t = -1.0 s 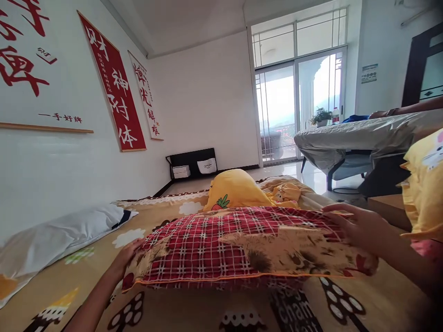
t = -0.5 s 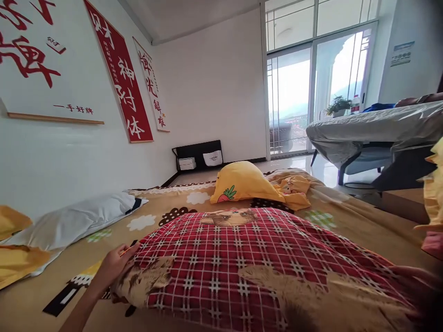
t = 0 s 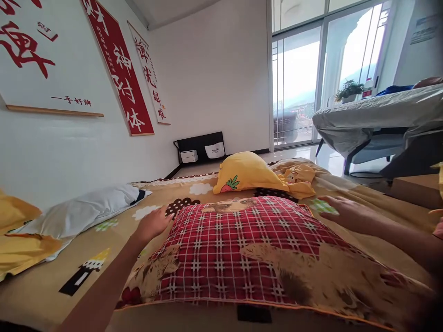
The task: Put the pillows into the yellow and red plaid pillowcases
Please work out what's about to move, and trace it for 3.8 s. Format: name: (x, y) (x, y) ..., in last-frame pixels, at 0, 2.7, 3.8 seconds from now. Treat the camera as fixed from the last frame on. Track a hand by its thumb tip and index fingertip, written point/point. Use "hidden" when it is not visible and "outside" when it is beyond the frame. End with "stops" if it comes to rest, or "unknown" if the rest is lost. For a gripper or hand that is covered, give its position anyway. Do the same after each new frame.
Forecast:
left hand: (171, 213)/(168, 209) (232, 196)/(230, 200) (229, 200)/(228, 207)
right hand: (311, 203)/(312, 196) (245, 198)/(247, 202) (246, 198)/(248, 205)

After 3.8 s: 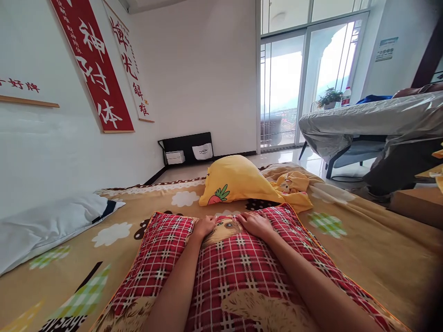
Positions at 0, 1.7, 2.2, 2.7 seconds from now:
left hand: (217, 216)/(217, 223) (152, 235)/(155, 236) (134, 299)/(138, 273) (134, 315)/(135, 275)
right hand: (239, 215)/(240, 222) (236, 215)/(238, 220) (240, 214)/(240, 219) (214, 268)/(203, 251)

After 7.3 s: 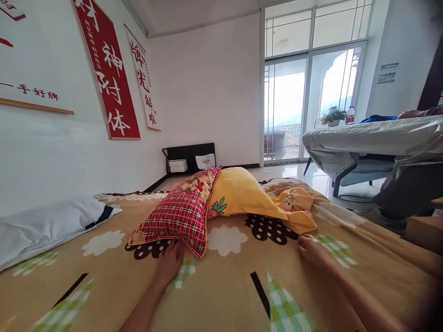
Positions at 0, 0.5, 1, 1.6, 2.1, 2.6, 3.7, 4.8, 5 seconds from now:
yellow bunny pillowcase: (296, 207) (296, 207) (316, 217) (237, 269) (235, 271) (232, 276) (230, 281) (228, 279) (221, 272)
left hand: (180, 252)/(181, 239) (194, 263)/(198, 255) (196, 268)/(199, 258) (182, 251)/(182, 245) (175, 263)/(178, 239) (203, 292)/(210, 288) (191, 267)/(196, 263) (191, 276)/(190, 268) (174, 253)/(171, 259)

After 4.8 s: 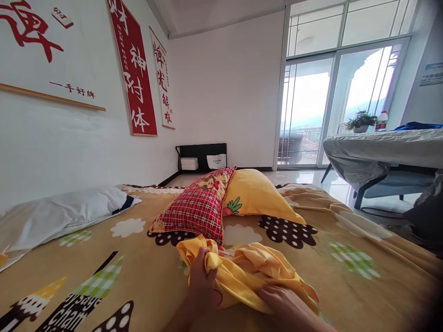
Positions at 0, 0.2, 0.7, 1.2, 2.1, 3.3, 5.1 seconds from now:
yellow bunny pillowcase: (244, 273) (236, 266) (243, 263) (235, 267) (233, 270) (225, 268) (244, 259)
left hand: (213, 264)/(212, 257) (198, 242)/(195, 246) (199, 242)/(200, 242) (235, 291)/(238, 268) (219, 268)/(224, 273) (187, 246)/(187, 263) (170, 232)/(173, 248)

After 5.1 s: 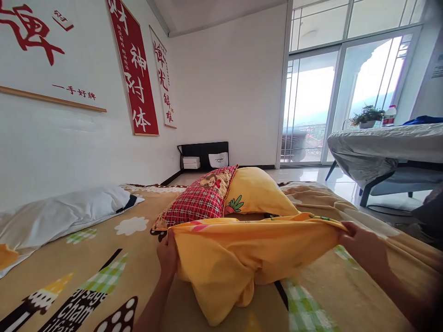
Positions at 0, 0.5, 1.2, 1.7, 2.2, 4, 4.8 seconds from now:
yellow bunny pillowcase: (246, 256) (295, 284) (293, 288) (293, 287) (287, 281) (290, 280) (221, 291)
left hand: (172, 230)/(175, 245) (230, 276)/(225, 291) (228, 287)/(228, 297) (232, 292)/(228, 302) (217, 255)/(219, 259) (171, 211)/(165, 222) (115, 121)/(96, 138)

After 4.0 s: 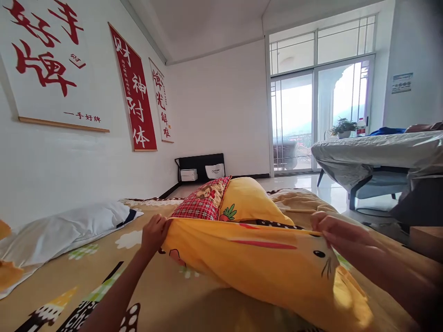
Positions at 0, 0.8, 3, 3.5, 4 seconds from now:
yellow bunny pillowcase: (263, 266) (208, 261) (202, 257) (244, 276) (243, 282)
left hand: (171, 220)/(165, 230) (132, 152)/(117, 163) (125, 186)/(124, 192) (154, 255)/(151, 251) (140, 228)/(139, 230)
right hand: (322, 230)/(326, 241) (297, 170)/(303, 176) (320, 200)/(313, 202) (359, 185)/(358, 188) unknown

